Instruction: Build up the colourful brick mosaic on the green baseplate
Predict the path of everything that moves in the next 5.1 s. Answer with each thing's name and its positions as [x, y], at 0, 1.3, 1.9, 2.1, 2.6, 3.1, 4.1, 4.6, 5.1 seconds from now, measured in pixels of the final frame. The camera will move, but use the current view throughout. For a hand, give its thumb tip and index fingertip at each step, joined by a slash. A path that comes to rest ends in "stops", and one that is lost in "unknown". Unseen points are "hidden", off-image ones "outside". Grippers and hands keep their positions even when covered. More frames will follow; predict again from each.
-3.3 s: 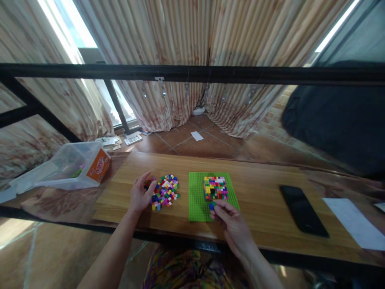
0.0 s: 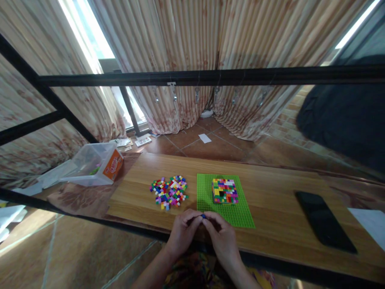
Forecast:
small blue brick: [203, 216] [216, 199] stops
small light pink brick: hidden hidden hidden hidden [179, 201] [190, 218] [227, 202] [221, 197] [221, 196]
left hand: [202, 218]/[207, 219] [203, 219]/[207, 222] [188, 217]/[193, 217] [176, 210]/[180, 209] [176, 209]/[179, 207] [190, 218]/[194, 223] [202, 219]/[198, 230] [196, 212]/[192, 222] [195, 213]/[193, 221]
right hand: [205, 220]/[202, 215] [222, 204]/[216, 200] [217, 207]/[214, 199] [198, 207]/[195, 203] [181, 196]/[180, 198] [192, 221]/[187, 219] [230, 204]/[224, 204] [222, 196]/[221, 198] [224, 198]/[221, 199]

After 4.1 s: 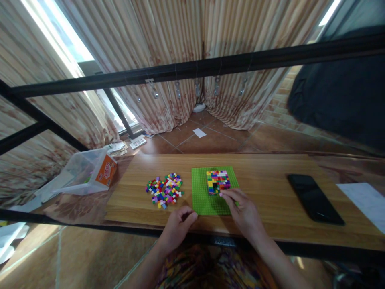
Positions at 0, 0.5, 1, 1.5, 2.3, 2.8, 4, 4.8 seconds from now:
left hand: [198, 214]/[195, 224] [191, 207]/[189, 217] [191, 208]/[190, 216] [191, 208]/[191, 215] [192, 208]/[191, 214] [191, 206]/[190, 218] [194, 204]/[194, 214] [194, 207]/[196, 215]
right hand: [223, 196]/[218, 196] [216, 188]/[215, 190] [218, 190]/[216, 191] [219, 187]/[218, 180] [217, 187]/[217, 179] [215, 201]/[212, 194] [220, 191]/[217, 189] [220, 188]/[221, 186]

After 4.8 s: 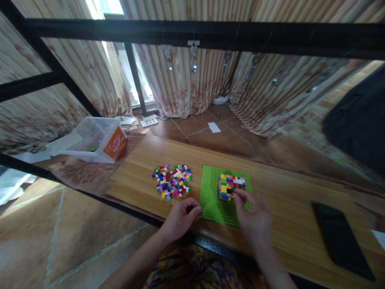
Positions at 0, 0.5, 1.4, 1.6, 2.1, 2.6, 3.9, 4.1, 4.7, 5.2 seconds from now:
small dark green brick: hidden hidden [191, 190] [191, 190] [197, 194] [231, 205] [242, 195] [236, 194] [234, 192] hidden
left hand: [201, 208]/[200, 215] [201, 208]/[200, 216] [172, 203]/[156, 175] [173, 201]/[159, 170] [175, 195]/[164, 169] [169, 186]/[162, 169] [167, 183]/[161, 168] stops
right hand: [236, 195]/[235, 193] [233, 194]/[233, 195] [195, 196]/[192, 189] [193, 192]/[189, 187] [197, 195]/[196, 192] [234, 210]/[231, 203] [242, 197]/[241, 196] [240, 196]/[240, 196] stops

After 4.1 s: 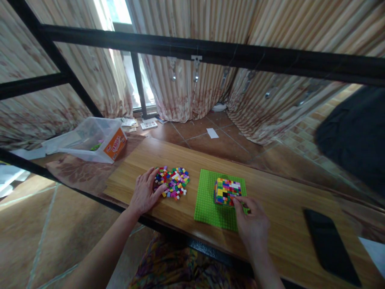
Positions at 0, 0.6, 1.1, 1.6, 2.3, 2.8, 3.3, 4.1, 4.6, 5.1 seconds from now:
small pink brick: hidden hidden hidden [181, 195] [196, 204] [235, 203] [230, 197] [231, 198] stops
right hand: [236, 199]/[236, 200] [233, 198]/[233, 200] [233, 198]/[233, 201] [183, 198]/[188, 198] [198, 208]/[195, 207] [236, 204]/[234, 201] [232, 201]/[233, 200] [235, 201]/[234, 200] stops

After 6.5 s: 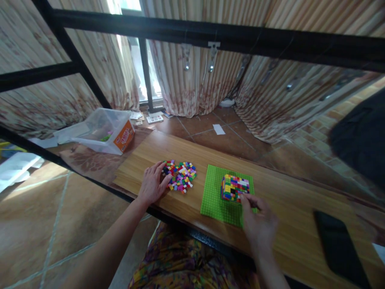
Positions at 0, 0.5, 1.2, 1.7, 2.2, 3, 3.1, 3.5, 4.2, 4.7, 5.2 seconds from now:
small white brick: [191, 185] [191, 186] [224, 204] [242, 197] [240, 195] [240, 193] hidden hidden hidden hidden hidden
small orange brick: hidden hidden hidden hidden hidden hidden hidden hidden [195, 197] [204, 207] [210, 212]
small white brick: hidden hidden hidden hidden hidden hidden hidden [184, 191] [196, 194] [202, 203] [208, 208]
magenta brick: hidden hidden hidden hidden hidden hidden hidden [181, 189] [190, 194] [198, 204] [204, 209]
right hand: [241, 195]/[240, 196] [193, 187]/[190, 185] [227, 206]/[223, 202] [245, 200]/[242, 197] [241, 198]/[242, 195] [241, 197]/[243, 194] [243, 196]/[244, 193] [185, 196]/[187, 193] [194, 199]/[194, 195] [205, 209]/[202, 207] [212, 212]/[206, 211]

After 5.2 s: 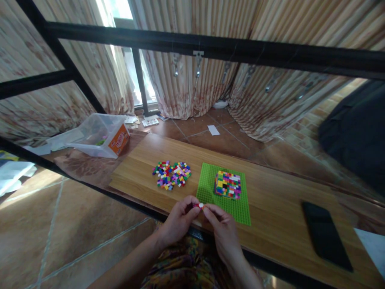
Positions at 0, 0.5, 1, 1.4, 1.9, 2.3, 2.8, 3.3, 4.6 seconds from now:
small orange brick: [203, 208] [228, 195] [224, 192] [224, 192] [229, 189] hidden hidden hidden hidden
small white brick: [201, 205] [193, 194] [193, 195] [193, 195] [194, 195] [193, 196] [194, 197] [194, 201] [226, 192]
magenta brick: [197, 206] [190, 195] [190, 195] [189, 196] [190, 196] [190, 196] [190, 198] stops
left hand: [203, 208]/[201, 212] [192, 196]/[192, 200] [192, 197]/[193, 200] [192, 198]/[193, 200] [192, 198]/[193, 200] [193, 198]/[193, 200] [193, 200]/[193, 201] [194, 204]/[194, 206] [194, 203]/[194, 205]
right hand: [205, 208]/[200, 208] [231, 198]/[227, 195] [226, 195]/[224, 194] [225, 195]/[225, 194] [229, 192]/[231, 189] [226, 190]/[230, 186] [224, 192]/[224, 188] [196, 201]/[193, 201] [228, 195]/[225, 194]

